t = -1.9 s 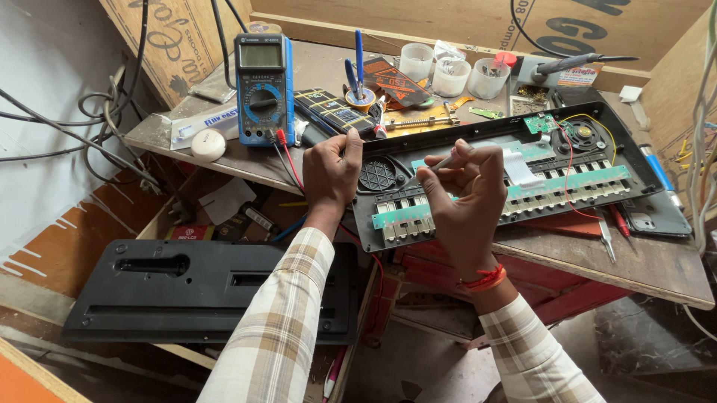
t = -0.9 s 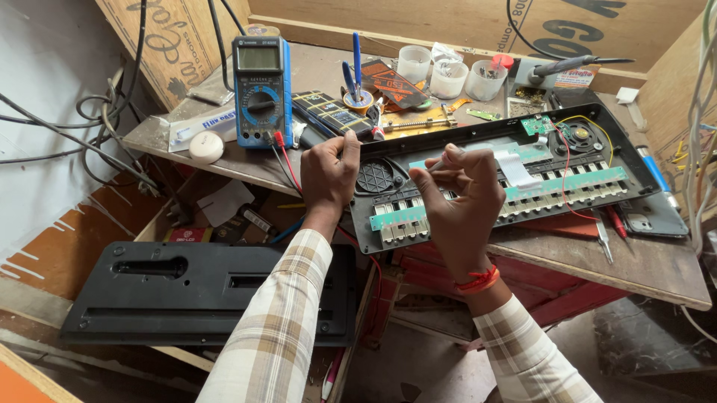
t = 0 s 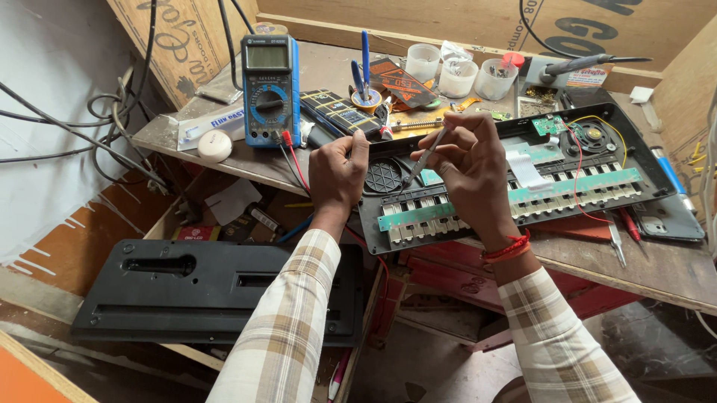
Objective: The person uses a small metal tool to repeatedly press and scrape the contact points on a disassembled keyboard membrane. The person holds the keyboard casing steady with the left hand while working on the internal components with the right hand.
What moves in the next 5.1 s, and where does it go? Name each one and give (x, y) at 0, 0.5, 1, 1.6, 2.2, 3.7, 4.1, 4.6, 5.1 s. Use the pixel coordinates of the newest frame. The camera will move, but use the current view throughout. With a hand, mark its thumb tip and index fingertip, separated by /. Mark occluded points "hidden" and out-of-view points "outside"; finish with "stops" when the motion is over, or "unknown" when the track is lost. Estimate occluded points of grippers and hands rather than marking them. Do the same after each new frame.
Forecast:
small silver screwdriver: (427, 154) (435, 174) (432, 164) (421, 179) (435, 165) (430, 171) (431, 165) (417, 190) (439, 176)
right hand: (432, 158)/(446, 122) (417, 178)/(451, 157) (426, 170)/(453, 138) (414, 178)/(437, 172) (438, 155)/(462, 138) (431, 161)/(453, 149) (425, 162)/(452, 144) (415, 192)/(440, 181) (445, 170)/(469, 158)

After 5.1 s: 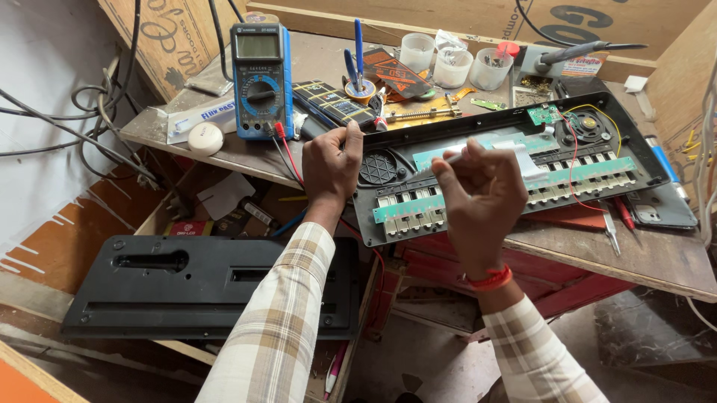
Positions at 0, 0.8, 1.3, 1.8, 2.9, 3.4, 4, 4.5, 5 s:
small silver screwdriver: (435, 167) (402, 184) (432, 160) (403, 181) (409, 176) (433, 162) (426, 178) (423, 151) (438, 171)
right hand: (441, 161)/(465, 149) (408, 182)/(426, 179) (439, 152)/(464, 130) (404, 183)/(421, 178) (405, 177)/(425, 162) (439, 157)/(465, 135) (421, 177)/(449, 176) (426, 152)/(445, 121) (440, 171)/(467, 164)

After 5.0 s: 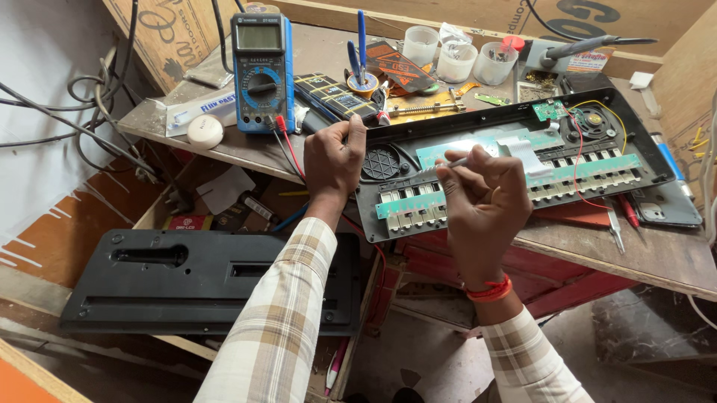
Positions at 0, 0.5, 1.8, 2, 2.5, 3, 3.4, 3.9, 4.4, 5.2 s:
small silver screwdriver: (441, 167) (432, 156) (429, 159) (434, 158) (432, 152) (415, 165) (398, 173) (390, 212) (408, 209) (441, 203)
right hand: (444, 166)/(471, 160) (428, 145)/(461, 132) (433, 162)/(457, 134) (427, 162)/(460, 137) (438, 137)/(470, 115) (399, 180)/(413, 177) (393, 180)/(406, 181) (380, 217)/(381, 215) (321, 370)/(330, 372) (441, 194)/(421, 157)

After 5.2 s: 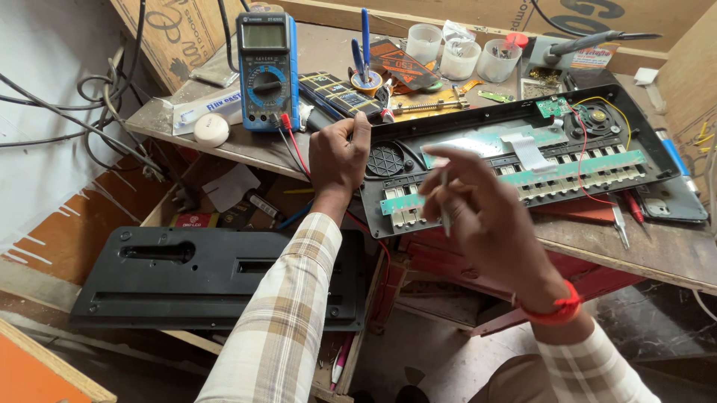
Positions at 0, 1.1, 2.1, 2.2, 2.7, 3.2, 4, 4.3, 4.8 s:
small silver screwdriver: (445, 199) (422, 154) (428, 155) (428, 155) (421, 167) (421, 165) (428, 175) (423, 172) (408, 158)
right hand: (445, 190)/(425, 153) (422, 141)/(452, 125) (424, 148)/(456, 133) (421, 150)/(455, 133) (409, 164)/(444, 161) (419, 172)/(449, 155) (423, 176)/(443, 177) (418, 176)/(427, 172) (397, 162)/(411, 156)

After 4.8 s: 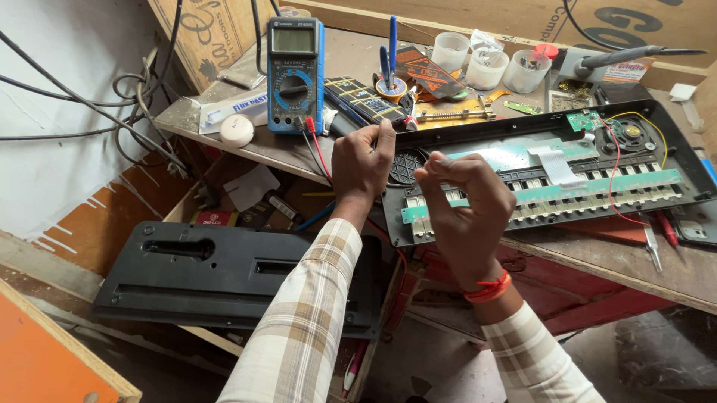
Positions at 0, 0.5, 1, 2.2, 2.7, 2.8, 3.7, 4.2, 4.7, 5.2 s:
small silver screwdriver: (431, 167) (458, 170) (446, 148) (441, 149) (416, 149) (425, 164) (453, 169) (450, 166) (430, 165) (416, 155)
right hand: (419, 170)/(435, 165) (460, 162)/(492, 159) (453, 132)/(465, 117) (444, 127)/(459, 119) (414, 130)/(422, 111) (427, 142)/(445, 126) (459, 160)/(492, 159) (451, 162)/(479, 152) (408, 152)/(437, 136) (384, 162)/(381, 148)

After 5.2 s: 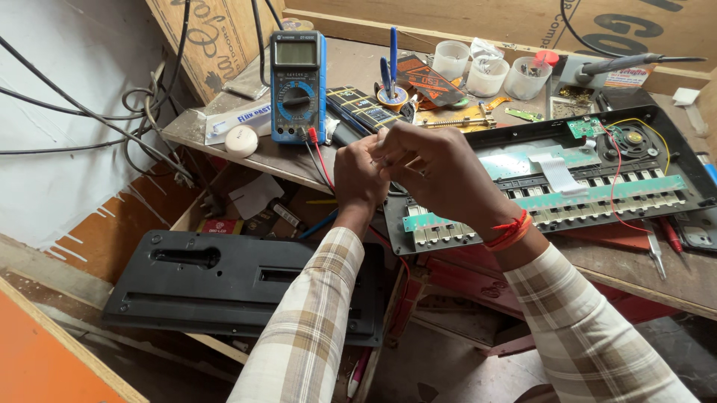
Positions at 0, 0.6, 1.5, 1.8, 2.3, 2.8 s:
small silver screwdriver: (418, 163) (402, 153) (518, 186) (510, 186) (507, 205) (503, 202)
open black keyboard casing with green circuit boards: (546, 181) (546, 181) (535, 184) (530, 183) (532, 183) (537, 183)
left hand: (392, 128)/(390, 152) (386, 126)/(386, 157) (380, 123)/(383, 146) (376, 125)/(381, 144) (380, 120)/(384, 140) (380, 118)/(387, 146)
right hand: (386, 170)/(382, 156) (393, 163)/(409, 149) (528, 183)/(556, 180) (514, 193)/(533, 193) (523, 186)/(548, 181) (511, 191)/(536, 181)

